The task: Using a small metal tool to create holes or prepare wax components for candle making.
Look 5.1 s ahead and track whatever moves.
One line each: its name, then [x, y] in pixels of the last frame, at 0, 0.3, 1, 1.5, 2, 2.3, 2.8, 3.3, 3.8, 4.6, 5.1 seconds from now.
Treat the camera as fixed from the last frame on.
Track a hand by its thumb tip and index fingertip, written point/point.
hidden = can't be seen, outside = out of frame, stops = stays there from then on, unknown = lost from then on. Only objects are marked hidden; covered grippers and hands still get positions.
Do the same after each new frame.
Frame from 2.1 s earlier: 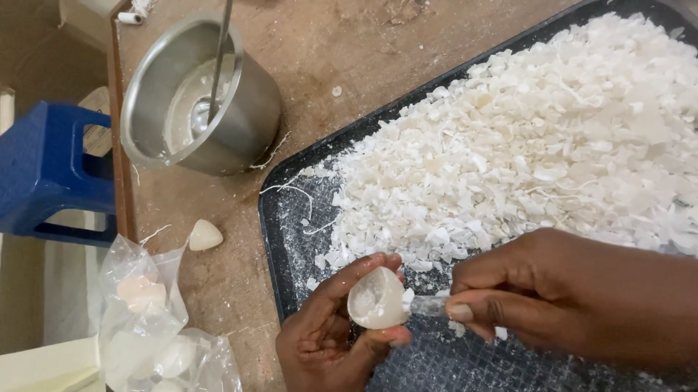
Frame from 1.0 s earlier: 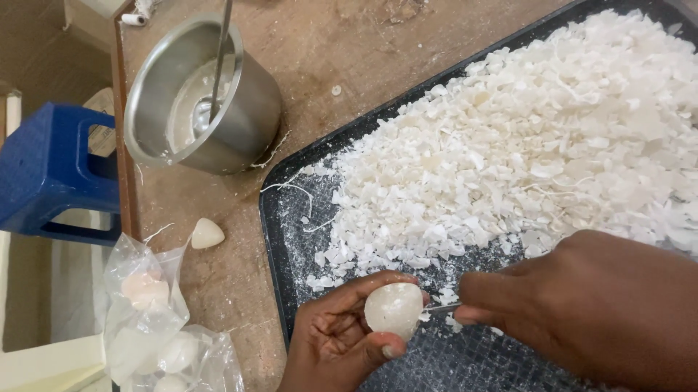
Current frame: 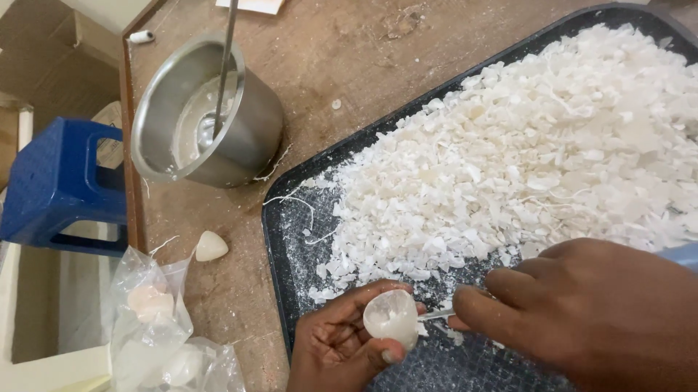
hollow white wax cone: [392, 319] [391, 330] [400, 307] [400, 326] [398, 352] [409, 316] [402, 324] [401, 340] [405, 322] [403, 315] [406, 315]
small metal knife with blue handle: [438, 315] [439, 335] [452, 298] [448, 317] [448, 345] [453, 314] [444, 319] [443, 334] [446, 318] [437, 321] [451, 309]
left hand: [399, 339]/[398, 290] [405, 355]/[403, 294] [364, 330]/[408, 307] [405, 344]/[417, 298] [391, 371]/[413, 315] [435, 378]/[402, 278] [414, 348]/[412, 293] [419, 369]/[410, 303] [413, 345]/[407, 288] [401, 327]/[405, 284] [408, 370]/[407, 276]
right hand: [500, 377]/[475, 299] [464, 344]/[510, 369] [508, 340]/[489, 287] [486, 369]/[488, 326] [475, 334]/[524, 373] [486, 345]/[516, 329] [503, 380]/[472, 303] [464, 330]/[512, 367] [491, 380]/[483, 316] [452, 307]/[509, 351] [478, 330]/[513, 322]

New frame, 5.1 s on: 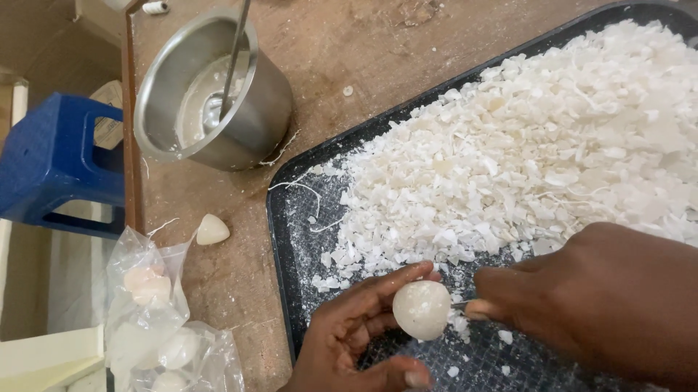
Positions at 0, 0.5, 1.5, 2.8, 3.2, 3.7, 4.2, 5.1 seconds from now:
hollow white wax cone: [422, 309] [419, 322] [393, 301] [419, 317] [396, 296] [406, 305] [422, 314] [421, 311]
small metal knife with blue handle: [461, 305] [457, 316] [465, 295] [463, 293] [456, 273] [461, 284] [474, 307] [487, 306]
left hand: [426, 365]/[422, 270] [440, 355]/[429, 284] [413, 326]/[390, 273] [413, 329]/[419, 285] [382, 304]/[393, 263] [402, 318]/[404, 278] [427, 338]/[427, 296] [424, 337]/[423, 295]
right hand: [489, 326]/[524, 319] [521, 377]/[486, 302] [516, 330]/[494, 287] [520, 326]/[473, 282] [542, 294]/[491, 252] [553, 340]/[495, 265] [556, 367]/[505, 288] [562, 373]/[530, 290]

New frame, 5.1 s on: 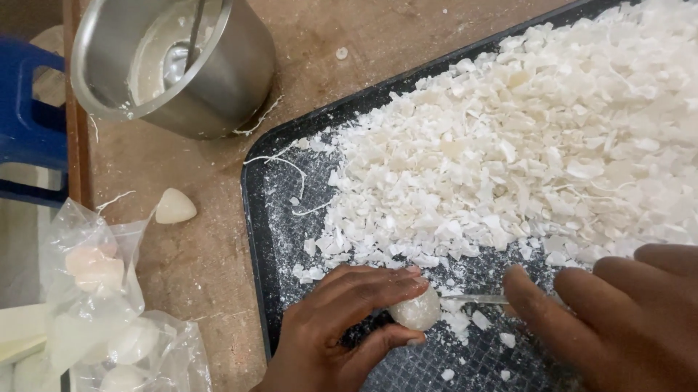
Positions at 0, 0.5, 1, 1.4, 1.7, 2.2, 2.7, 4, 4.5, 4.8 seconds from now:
hollow white wax cone: [416, 308] [413, 311] [411, 311] [410, 314] [411, 307] [401, 303] [391, 312] [401, 296] [400, 300] [391, 300]
small metal knife with blue handle: [478, 298] [475, 304] [467, 296] [456, 294] [463, 289] [455, 288] [449, 313] [456, 284] [460, 306] [448, 313]
left hand: [418, 337]/[419, 290] [412, 335]/[421, 289] [409, 333]/[416, 293] [408, 334]/[414, 298] [432, 364]/[422, 292] [413, 327]/[415, 274] [428, 342]/[405, 268] [428, 355]/[407, 245] [412, 335]/[400, 260] [408, 338]/[383, 257]
right hand: [553, 371]/[523, 283] [548, 367]/[516, 293] [552, 344]/[497, 278] [499, 310]/[514, 307] [515, 316]/[500, 296] [543, 365]/[486, 270] [492, 317]/[514, 346] [497, 311]/[495, 295] [502, 340]/[504, 317] [492, 315]/[532, 360]

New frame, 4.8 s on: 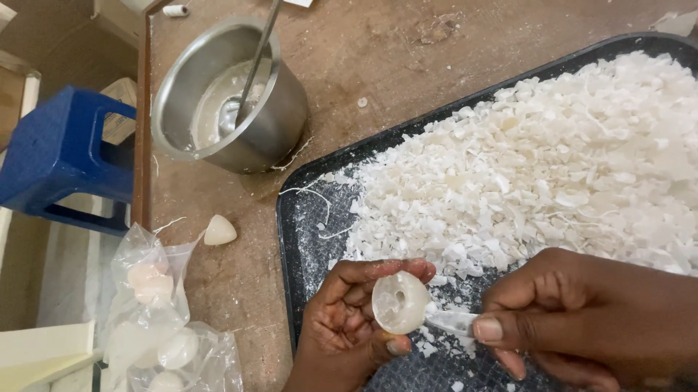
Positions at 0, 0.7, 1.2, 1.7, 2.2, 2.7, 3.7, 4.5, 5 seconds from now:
hollow white wax cone: [400, 303] [403, 322] [409, 288] [419, 308] [406, 312] [357, 286] [360, 290] [407, 323] [424, 323]
small metal knife with blue handle: [452, 321] [471, 273] [466, 296] [467, 314] [468, 316] [472, 371] [532, 338] [486, 305] [478, 333]
left hand: [414, 333]/[395, 268] [409, 349]/[391, 284] [403, 305]/[401, 255] [414, 313]/[394, 291] [414, 333]/[412, 275] [332, 282]/[363, 254] [354, 300]/[355, 257] [400, 330]/[400, 298] [444, 354]/[424, 308]
right hand: [490, 323]/[527, 365] [516, 308]/[527, 292] [530, 380]/[494, 285] [542, 385]/[505, 306] outside/[508, 308] outside/[523, 360] [595, 350]/[580, 321] [560, 388]/[519, 297] outside/[515, 324]

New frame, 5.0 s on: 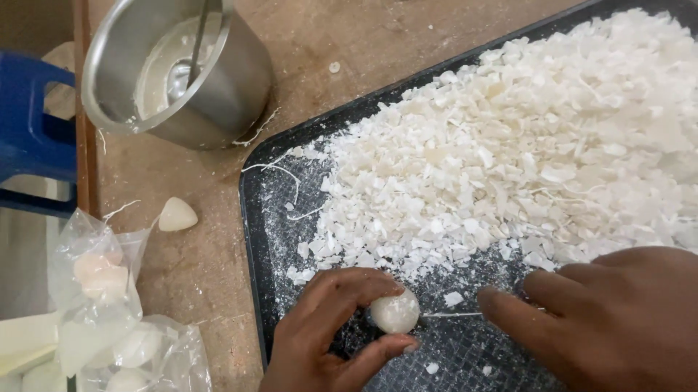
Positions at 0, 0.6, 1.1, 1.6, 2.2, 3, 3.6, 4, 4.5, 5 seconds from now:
hollow white wax cone: [395, 309] [410, 315] [409, 315] [400, 303] [394, 313] [389, 312] [380, 300] [389, 306] [382, 295] [415, 330]
small metal knife with blue handle: [454, 315] [444, 311] [443, 312] [439, 305] [441, 320] [438, 312] [433, 304] [433, 299] [440, 296] [461, 330]
left hand: [414, 342]/[395, 293] [420, 346]/[405, 300] [419, 342]/[405, 301] [404, 341]/[382, 261] [400, 341]/[397, 280] [391, 324]/[394, 293] [397, 324]/[388, 265] [381, 308]/[396, 276] [379, 298]/[389, 262] [428, 355]/[426, 295]
right hand: [531, 386]/[493, 303] [515, 373]/[488, 300] [475, 326]/[515, 349] [514, 360]/[475, 292] [491, 368]/[474, 316] [495, 336]/[472, 299] [466, 307]/[484, 327] [515, 328]/[475, 289] [515, 360]/[483, 297] [496, 363]/[508, 337]

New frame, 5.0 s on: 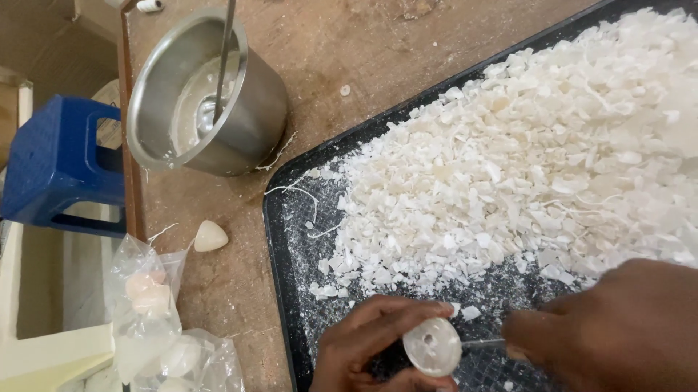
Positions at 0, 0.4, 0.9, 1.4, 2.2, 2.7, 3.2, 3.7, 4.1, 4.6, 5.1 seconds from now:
hollow white wax cone: [432, 346] [425, 350] [407, 328] [415, 332] [408, 309] [405, 319] [408, 331] [418, 328] [421, 343] [419, 325] [412, 324]
small metal knife with blue handle: [483, 343] [476, 351] [454, 313] [456, 316] [459, 302] [453, 316] [456, 318] [457, 315] [463, 327] [460, 317] [458, 323]
left hand: [445, 372]/[442, 311] [422, 368]/[434, 316] [389, 343]/[405, 293] [416, 349]/[427, 305] [403, 350]/[383, 253] [418, 359]/[414, 282] [416, 373]/[410, 277] [412, 339]/[426, 301] [411, 359]/[430, 304] [436, 382]/[426, 298] [424, 360]/[420, 287]
right hand: [520, 378]/[534, 350] [502, 362]/[531, 390] [541, 354]/[501, 305] [536, 374]/[493, 303] [502, 345]/[494, 307] [497, 348]/[482, 313] [483, 344]/[489, 335] [528, 362]/[484, 297] [492, 345]/[511, 353] [485, 333]/[525, 342] [492, 359]/[487, 329]

